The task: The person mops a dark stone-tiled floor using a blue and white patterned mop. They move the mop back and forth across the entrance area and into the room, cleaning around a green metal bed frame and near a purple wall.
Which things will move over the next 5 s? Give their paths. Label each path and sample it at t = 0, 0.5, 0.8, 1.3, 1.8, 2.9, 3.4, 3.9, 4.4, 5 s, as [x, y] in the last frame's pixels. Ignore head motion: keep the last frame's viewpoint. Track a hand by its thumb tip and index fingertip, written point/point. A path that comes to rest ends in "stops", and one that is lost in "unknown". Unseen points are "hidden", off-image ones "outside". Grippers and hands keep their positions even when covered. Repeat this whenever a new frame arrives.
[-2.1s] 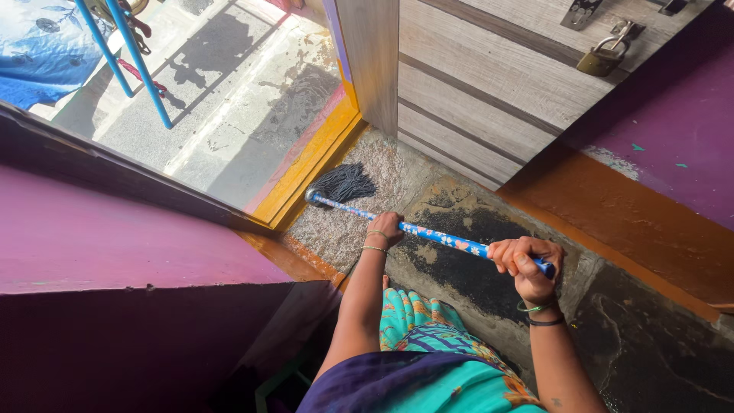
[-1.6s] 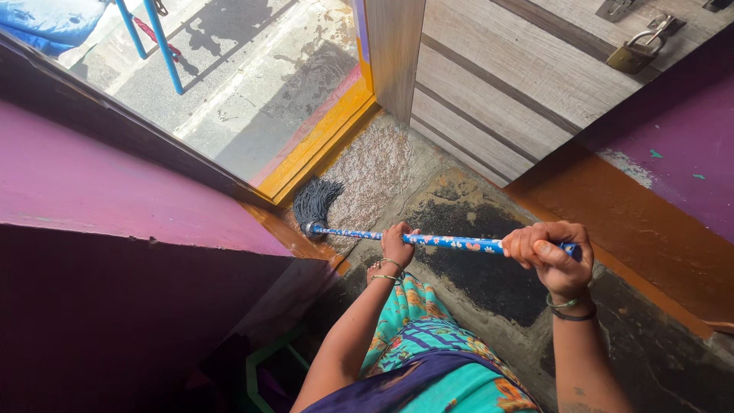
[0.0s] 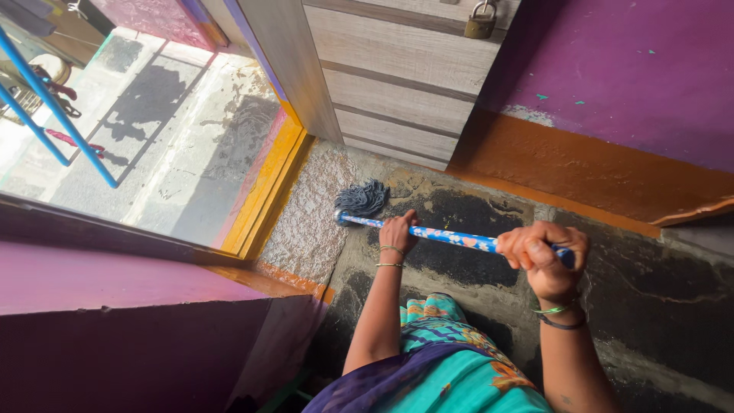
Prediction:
blue floral-handled string mop: [417, 231] [345, 232] [341, 236] [350, 248] [358, 263] [372, 256] [375, 259] [373, 263] [411, 239] [470, 269]
left hand: [416, 219]/[413, 221] [346, 233]/[345, 228] [339, 239]/[337, 233] [360, 239]/[347, 250] [359, 255]/[352, 255] [370, 259]/[367, 252] [372, 266]/[369, 256] [371, 256]/[366, 256] [415, 231]/[417, 225] [484, 272]/[468, 266]
right hand: [535, 242]/[531, 261] [385, 242]/[391, 249] [369, 250]/[376, 256] [385, 278]/[397, 280] [396, 304]/[407, 299] [437, 274]/[444, 284] [439, 269]/[445, 286] [427, 277]/[435, 290] [456, 320]/[470, 324] [507, 311]/[514, 321]

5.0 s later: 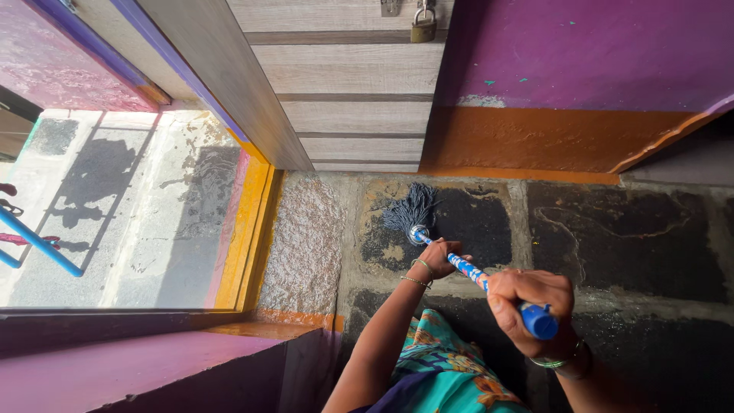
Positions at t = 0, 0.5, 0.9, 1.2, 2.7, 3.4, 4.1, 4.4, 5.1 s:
blue floral-handled string mop: [456, 262] [374, 240] [342, 273] [361, 266] [428, 244] [445, 250] [374, 252] [337, 273] [378, 284]
left hand: [471, 262]/[456, 259] [373, 235]/[374, 232] [350, 264]/[343, 266] [370, 261]/[363, 260] [442, 232]/[440, 230] [442, 252]/[451, 246] [375, 248]/[374, 246] [342, 266]/[335, 268] [380, 269]/[377, 270]
right hand: [494, 296]/[503, 305] [444, 280]/[445, 293] [398, 299]/[405, 310] [435, 285]/[440, 299] [485, 306]/[489, 318] [567, 273]/[556, 289] [456, 288]/[456, 298] [402, 304]/[410, 309] [463, 342]/[478, 342]

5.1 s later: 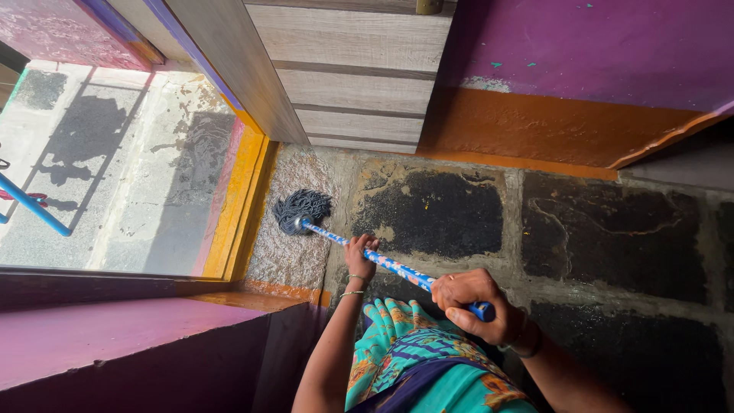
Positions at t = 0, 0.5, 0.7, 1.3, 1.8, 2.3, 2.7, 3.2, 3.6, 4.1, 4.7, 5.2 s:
blue floral-handled string mop: [374, 256] [495, 265] [534, 283] [425, 277] [434, 272] [555, 246] [642, 281] [581, 266] [550, 263] [543, 257] [706, 281] outside
left hand: [378, 242]/[375, 242] [499, 253]/[493, 251] [525, 276]/[526, 270] [407, 259]/[402, 256] [408, 245]/[405, 239] [519, 225]/[524, 215] [602, 269]/[605, 260] [541, 254]/[549, 242] [531, 245]/[524, 240] [523, 228]/[507, 217] [663, 255]/[662, 239] [675, 315]/[675, 308]
right hand: [453, 317]/[468, 318] [589, 379]/[596, 382] [676, 380]/[675, 394] [535, 337]/[534, 347] [549, 324]/[556, 332] outside outside outside [652, 342]/[657, 350] [627, 328]/[637, 337] outside outside

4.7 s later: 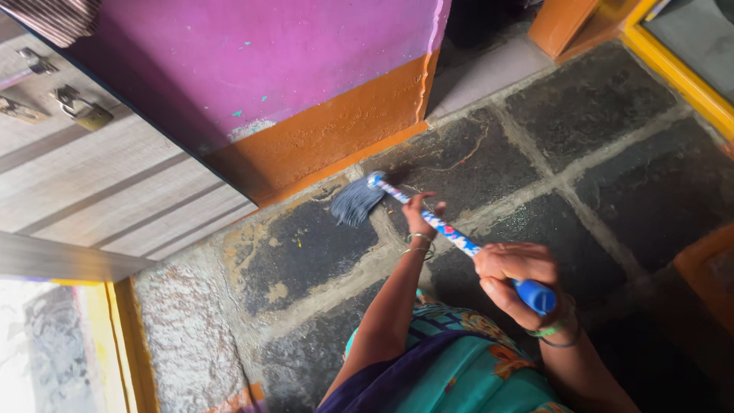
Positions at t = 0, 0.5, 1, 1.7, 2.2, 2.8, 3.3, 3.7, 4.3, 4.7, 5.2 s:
blue floral-handled string mop: [437, 223] [500, 231] [498, 225] [537, 167] [587, 92] [572, 104] [529, 92] [523, 101] [550, 87] [654, 45] outside
left hand: [444, 207]/[435, 196] [490, 240]/[488, 234] [485, 228]/[484, 225] [516, 180]/[520, 171] [561, 107]/[568, 94] [552, 136]/[550, 132] [510, 116]/[506, 116] [504, 118]/[500, 120] [506, 103]/[502, 96] [593, 79]/[594, 59] [688, 124]/[689, 119]
right hand: [491, 282]/[492, 281] [580, 234]/[577, 242] [560, 224]/[560, 228] [646, 121]/[653, 132] [724, 81]/[722, 95] [628, 72]/[635, 82] [613, 50]/[610, 63] [606, 61]/[612, 75] [661, 45]/[656, 59] outside outside

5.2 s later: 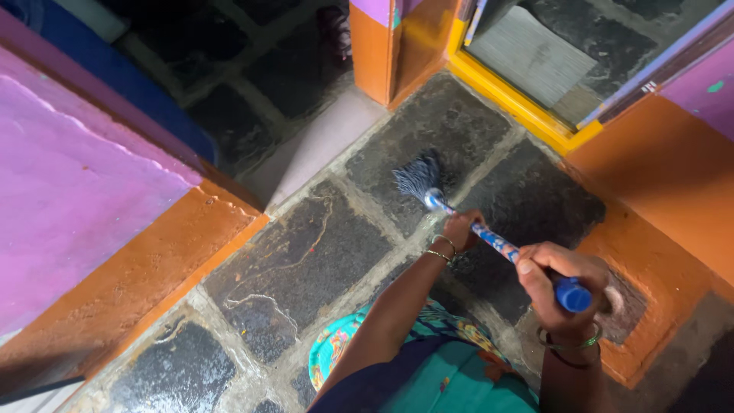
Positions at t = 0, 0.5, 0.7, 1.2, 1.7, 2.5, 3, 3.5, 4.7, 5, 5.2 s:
blue floral-handled string mop: [482, 232] [457, 259] [408, 264] [332, 287] [328, 289] [440, 317] [567, 374] [541, 387] [319, 363] [311, 367] [301, 373]
left hand: [481, 229]/[480, 225] [459, 244]/[455, 237] [415, 240]/[410, 237] [344, 263]/[342, 259] [336, 267]/[335, 261] [439, 273]/[423, 263] [559, 345]/[540, 334] [532, 341]/[526, 331] [330, 327]/[332, 323] [328, 332]/[327, 327] [320, 332]/[320, 330]
right hand: [525, 260]/[531, 269] [528, 295]/[536, 308] [450, 304]/[457, 315] [365, 320]/[371, 333] [336, 337]/[339, 336] outside outside outside outside outside outside

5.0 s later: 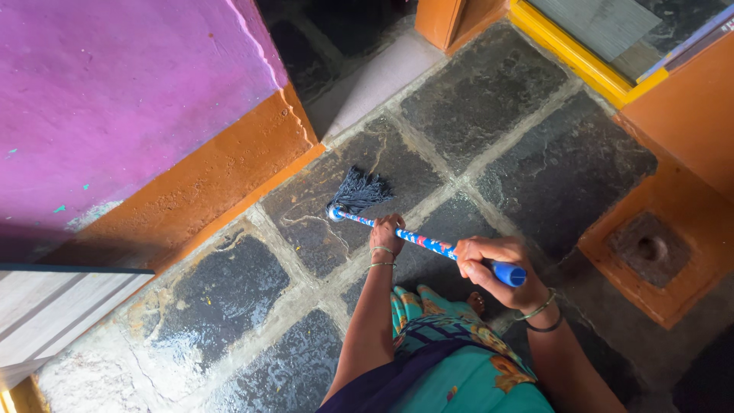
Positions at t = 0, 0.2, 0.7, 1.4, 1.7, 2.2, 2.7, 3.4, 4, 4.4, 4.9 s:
blue floral-handled string mop: [406, 235] [397, 239] [389, 258] [407, 284] [417, 266] [485, 252] [469, 262] [332, 298] [320, 292] [361, 270] [478, 275]
left hand: [400, 232]/[400, 227] [394, 230]/[393, 228] [371, 242]/[351, 221] [402, 257]/[370, 242] [420, 265]/[387, 237] [469, 243]/[469, 214] [448, 257]/[461, 237] [331, 288]/[339, 281] [323, 273]/[329, 267] [367, 239]/[369, 235] [485, 276]/[482, 264]
right hand: [465, 264]/[474, 273] [447, 272]/[452, 277] [406, 289]/[393, 242] [420, 320]/[411, 284] [453, 291]/[440, 273] [540, 283]/[529, 277] [534, 269]/[540, 270] [353, 317]/[351, 317] [335, 317]/[332, 318] [388, 329]/[388, 333] [494, 325]/[497, 333]

